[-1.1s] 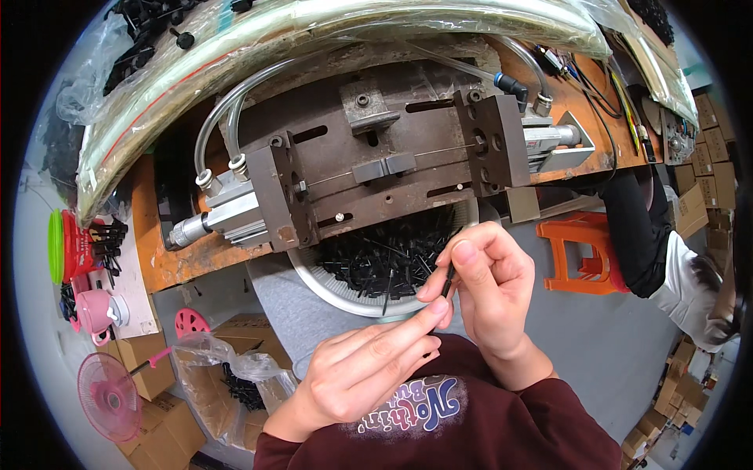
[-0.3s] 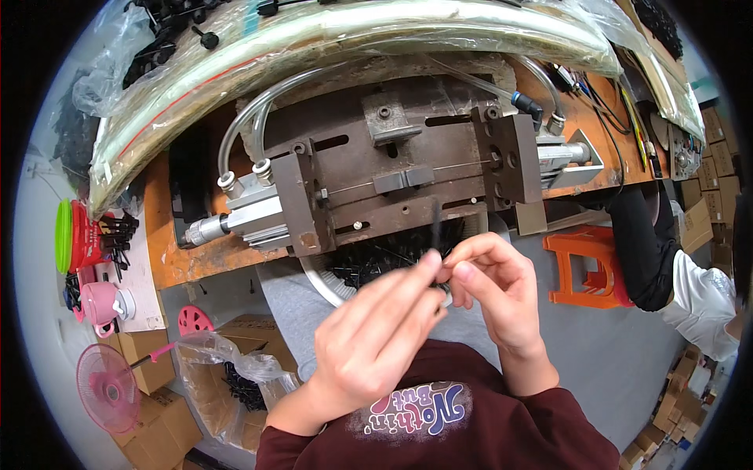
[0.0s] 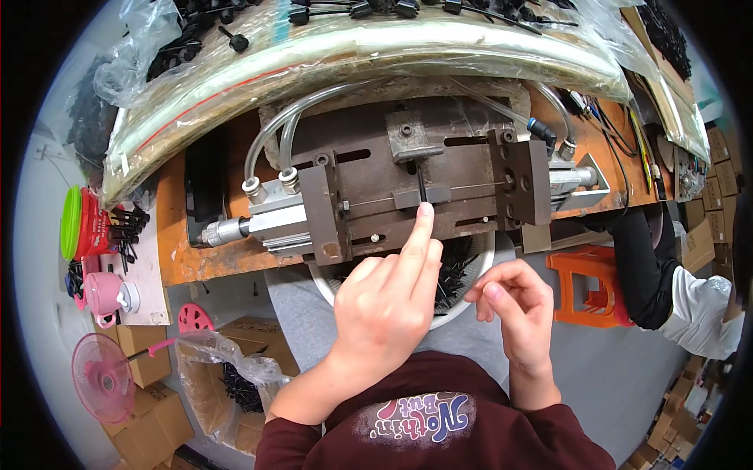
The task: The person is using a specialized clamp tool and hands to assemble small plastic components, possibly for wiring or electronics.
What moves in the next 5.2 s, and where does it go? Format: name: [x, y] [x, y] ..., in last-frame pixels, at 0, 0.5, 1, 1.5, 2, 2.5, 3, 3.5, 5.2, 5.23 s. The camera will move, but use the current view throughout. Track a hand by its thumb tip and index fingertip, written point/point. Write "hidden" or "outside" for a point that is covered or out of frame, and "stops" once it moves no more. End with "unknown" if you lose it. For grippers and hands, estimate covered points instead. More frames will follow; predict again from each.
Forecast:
black plastic stem with knob: [422, 194] [422, 186] [445, 261] hidden hidden hidden hidden hidden hidden hidden
bunch of black plastic stems: hidden hidden hidden outside outside [544, 224] [464, 288] [527, 292] [518, 324] [517, 325]
black plastic stem with knob: hidden hidden hidden hidden hidden hidden [458, 265] [421, 193] hidden hidden
left hand: [427, 269]/[425, 249] [430, 264]/[428, 241] [438, 333]/[438, 317] [419, 344]/[421, 328] [428, 337]/[435, 296] [407, 315]/[394, 273] [456, 340]/[441, 296] [434, 266]/[430, 247] [429, 284]/[435, 261] [427, 277]/[431, 255]
right hand: [485, 289]/[478, 282] [492, 300]/[494, 291] outside outside outside [488, 209]/[479, 151] [453, 307]/[448, 285] [490, 276]/[513, 266] [486, 295]/[519, 291] [489, 296]/[525, 293]

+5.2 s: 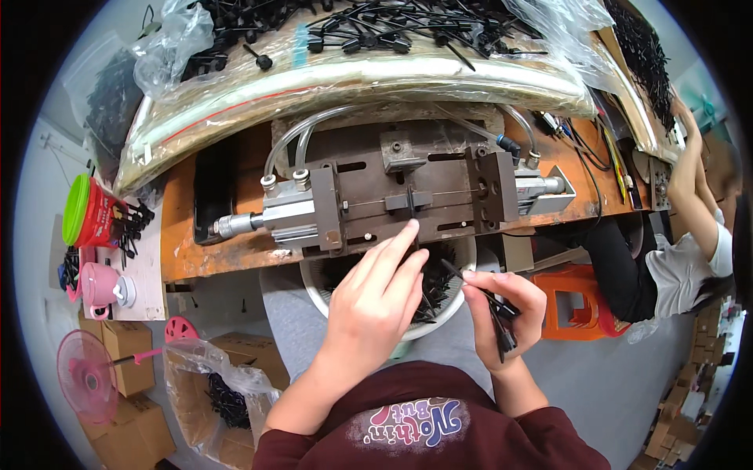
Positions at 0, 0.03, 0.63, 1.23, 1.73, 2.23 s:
bunch of black plastic stems: [495, 308] [495, 309] [513, 304] [482, 300] [518, 303] [521, 295]
black plastic stem with knob: hidden hidden hidden hidden [420, 222] [407, 197]
left hand: [414, 279]/[419, 257] [413, 273]/[415, 252] [409, 261]/[411, 240] [474, 336]/[472, 291] [432, 277]/[427, 252] [425, 255]/[415, 239]
right hand: [465, 286]/[493, 276] [468, 287]/[498, 277] [480, 293]/[523, 267] [457, 301]/[474, 268] [473, 268]/[489, 255] [471, 286]/[479, 268]

